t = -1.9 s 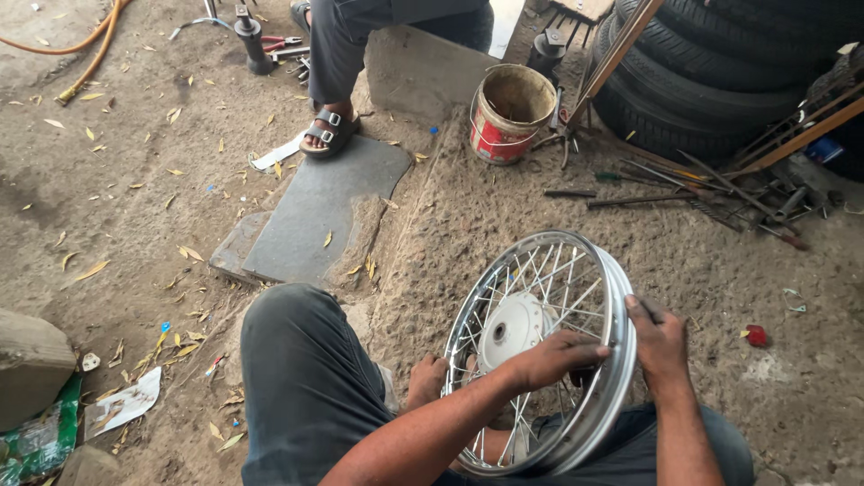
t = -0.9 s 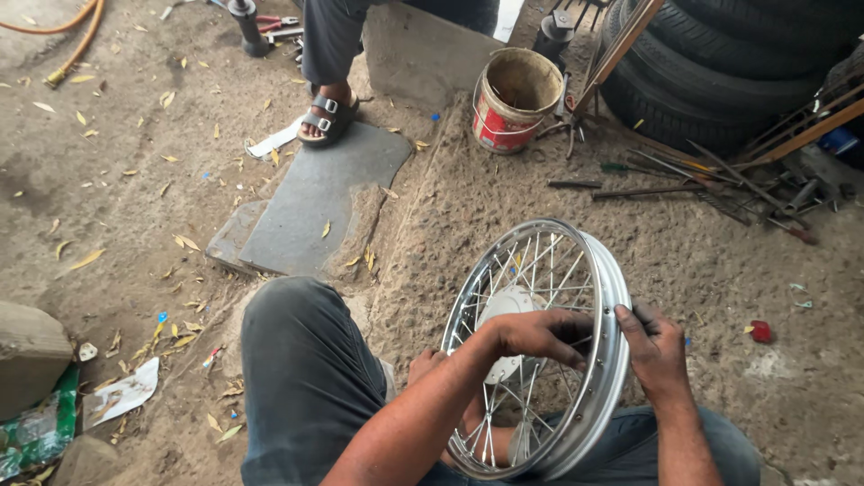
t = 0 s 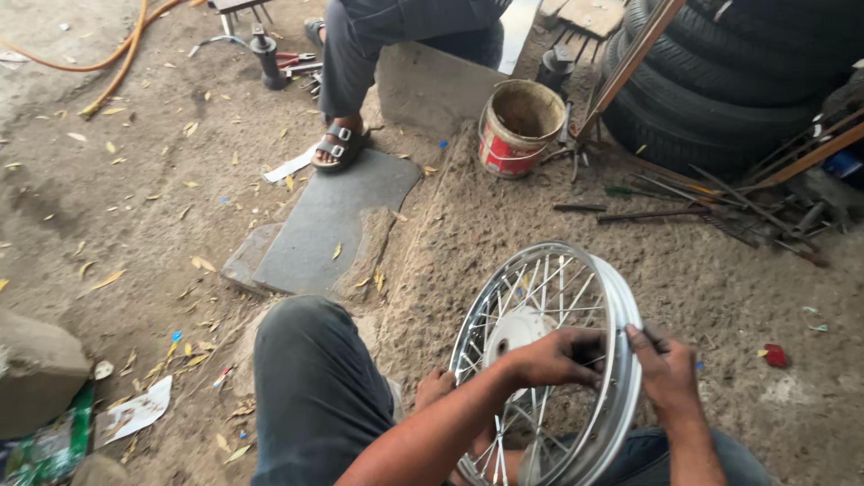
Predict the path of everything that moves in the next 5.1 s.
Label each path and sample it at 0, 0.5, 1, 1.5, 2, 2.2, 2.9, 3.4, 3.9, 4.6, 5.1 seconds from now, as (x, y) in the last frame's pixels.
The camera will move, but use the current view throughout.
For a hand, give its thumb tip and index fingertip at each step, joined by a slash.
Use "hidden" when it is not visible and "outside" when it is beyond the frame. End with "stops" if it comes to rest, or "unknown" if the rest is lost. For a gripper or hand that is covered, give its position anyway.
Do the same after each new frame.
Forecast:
silver spoked motorcycle wheel: (537, 362) (543, 360) (543, 360) (533, 349) (536, 347) (538, 349) (538, 355) (541, 349) (529, 340) (519, 347) (518, 352)
left hand: (601, 380)/(617, 351) (605, 408)/(616, 386) (614, 404)/(628, 393) (613, 373)/(607, 368) (624, 351)/(603, 316) (630, 391)/(614, 351) (622, 358)/(634, 365) (612, 393)/(610, 382) (607, 348)/(597, 374) (587, 345)/(602, 331) (587, 348)/(596, 344)
right hand: (634, 330)/(629, 331) (646, 328)/(639, 329) (648, 329)/(640, 335) (627, 312)/(619, 309) (632, 319)/(623, 317) (640, 320)/(634, 326) (639, 322)/(627, 328) (643, 313)/(642, 323) (624, 303)/(622, 299) (615, 323)/(620, 319) (614, 324)/(618, 321)

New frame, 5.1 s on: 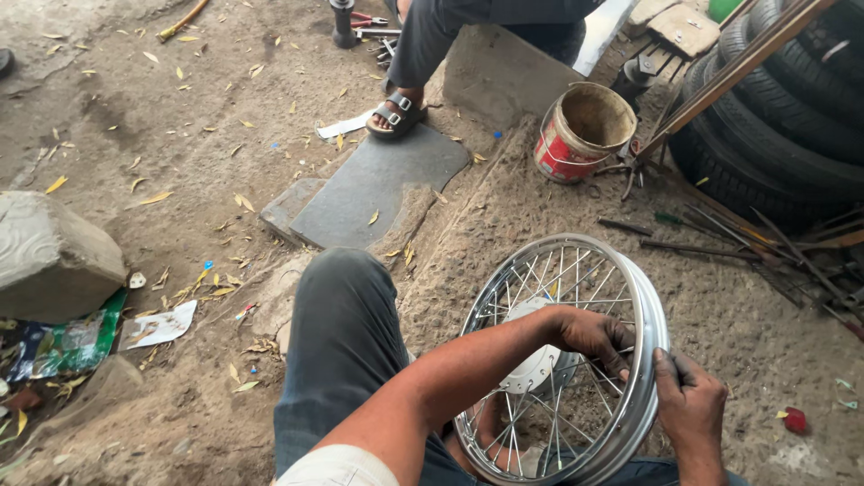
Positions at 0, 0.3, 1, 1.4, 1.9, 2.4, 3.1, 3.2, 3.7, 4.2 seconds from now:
silver spoked motorcycle wheel: (553, 359) (552, 355) (556, 353) (546, 346) (571, 351) (578, 356) (573, 357) (570, 347) (567, 352) (576, 353)
left hand: (628, 373)/(637, 372) (617, 384)/(614, 365) (628, 382)/(627, 379) (626, 316)/(619, 340) (667, 403)/(652, 359) (661, 376)/(673, 380) (651, 362)/(663, 369) (641, 351)/(655, 355) (641, 345)/(640, 335) (654, 372)/(659, 371)
right hand: (663, 357)/(666, 355) (657, 352)/(661, 352) (665, 345)/(665, 349) (638, 347)/(633, 336) (685, 342)/(678, 353) (696, 343)/(679, 353) (681, 340)/(665, 346) (672, 342)/(655, 340) (668, 339)/(662, 336) (677, 339)/(665, 351)

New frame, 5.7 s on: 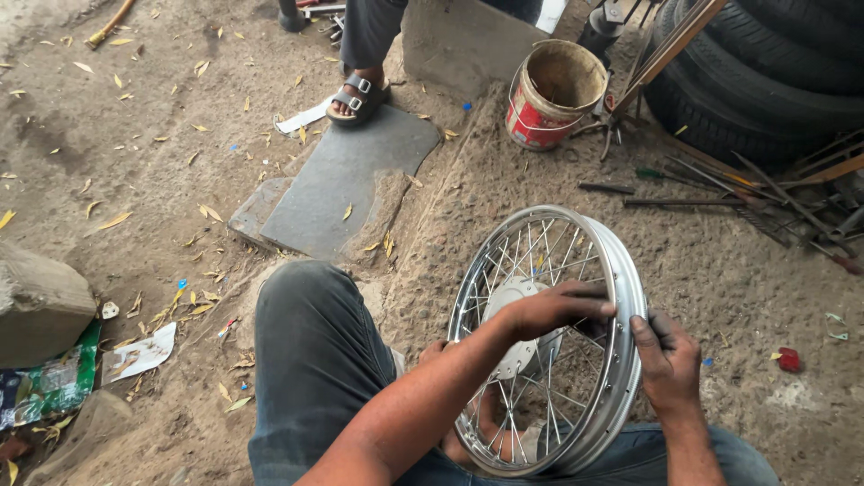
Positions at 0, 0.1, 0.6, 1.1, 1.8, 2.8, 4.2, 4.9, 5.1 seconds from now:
left hand: (611, 305)/(623, 307) (601, 320)/(624, 303) (606, 329)/(626, 304) (627, 337)/(624, 311) (633, 359)/(632, 341) (618, 350)/(630, 356) (633, 363)/(624, 369) (632, 323)/(628, 340) (626, 331)/(628, 337)
right hand: (636, 319)/(630, 317) (636, 319)/(628, 316) (638, 319)/(626, 317) (659, 320)/(657, 321) (666, 317)/(653, 323) (641, 330)/(632, 324) (661, 318)/(651, 318) (635, 327)/(626, 330) (637, 327)/(625, 329)

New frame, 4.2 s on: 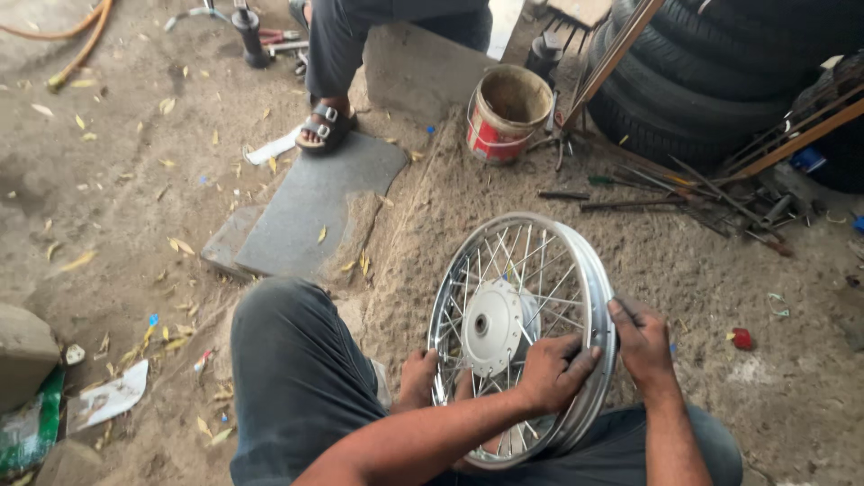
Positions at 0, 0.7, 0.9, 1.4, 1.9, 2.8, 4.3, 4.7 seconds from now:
silver spoked motorcycle wheel: (516, 337) (511, 356) (512, 356) (514, 354) (517, 349) (513, 340) (516, 342) (512, 336)
left hand: (592, 351)/(587, 360) (586, 315)/(587, 333) (583, 323)/(587, 331) (573, 350)/(591, 325) (585, 343)/(586, 317) (589, 350)/(585, 350) (591, 342)/(604, 343) (585, 342)/(582, 332)
right hand: (613, 309)/(605, 311) (591, 320)/(585, 325) (592, 319)/(583, 324) (597, 319)/(587, 326) (608, 314)/(603, 317) (608, 305)/(598, 313) (610, 304)/(604, 316) (610, 299)/(607, 315)

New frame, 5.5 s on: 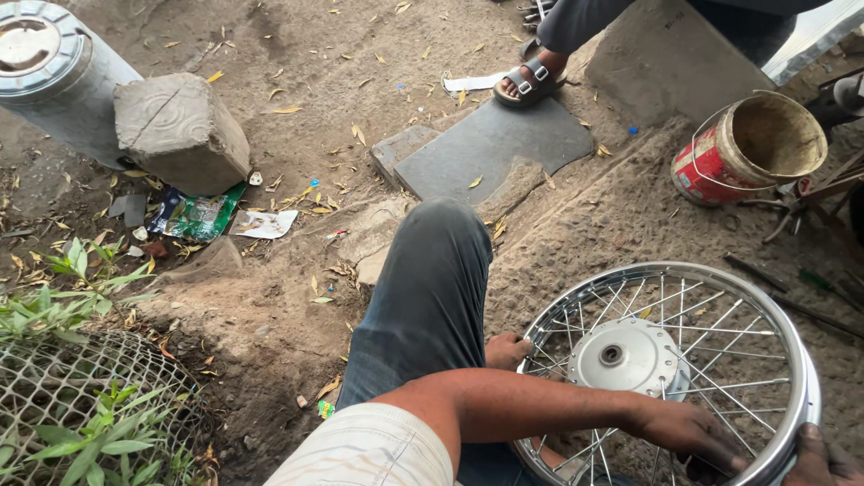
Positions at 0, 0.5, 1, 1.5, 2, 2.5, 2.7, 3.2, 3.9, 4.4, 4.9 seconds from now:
silver spoked motorcycle wheel: (653, 381) (635, 373) (661, 390) (665, 401) (659, 390) (656, 382) (656, 384) (665, 389) (672, 404) (651, 378) (658, 397)
left hand: (738, 461)/(733, 478) (775, 380)/(727, 421) (753, 452)/(773, 445) (749, 461)/(762, 458) (750, 455)/(773, 437) (748, 473)/(760, 462) (737, 457)/(749, 464) (750, 469)/(755, 459) outside (730, 420)/(732, 435) (757, 450)/(749, 441)
right hand: (807, 423)/(790, 422) (784, 424)/(779, 410) (806, 441)/(795, 442) (806, 446)/(791, 443) (795, 443)/(786, 447) (808, 434)/(800, 431) (805, 434)/(796, 434) (821, 446)/(810, 444) (827, 458)/(817, 458) (783, 446)/(784, 428) (807, 454)/(798, 448)

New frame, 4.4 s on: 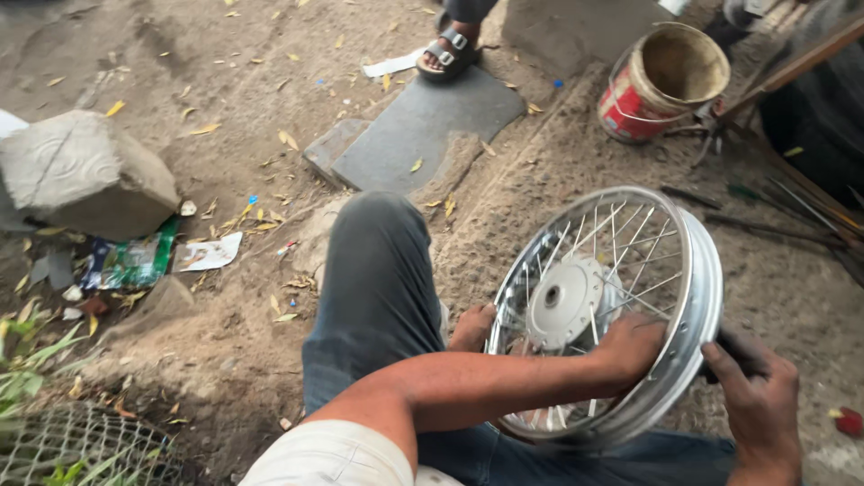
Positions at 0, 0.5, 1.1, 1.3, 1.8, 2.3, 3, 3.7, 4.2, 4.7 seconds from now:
silver spoked motorcycle wheel: (594, 313) (602, 329) (613, 336) (617, 338) (599, 327) (612, 329) (622, 329) (623, 333) (617, 328) (608, 310)
left hand: (666, 332)/(671, 345) (689, 353)/(682, 347) (691, 383)/(701, 381) (703, 374)/(704, 384) (701, 330)/(678, 356) (683, 361)/(714, 347) (701, 363)/(712, 333) (693, 400)/(708, 389) (713, 396)/(693, 386) (723, 344)/(683, 346)
right hand: (710, 343)/(710, 327) (731, 344)/(725, 341) (744, 347)/(734, 348) (745, 348)/(736, 348) (711, 343)/(712, 335) (727, 340)/(722, 345) (744, 341)/(731, 347) (748, 342)/(735, 357) (736, 334)/(725, 330) (729, 310)/(724, 309)

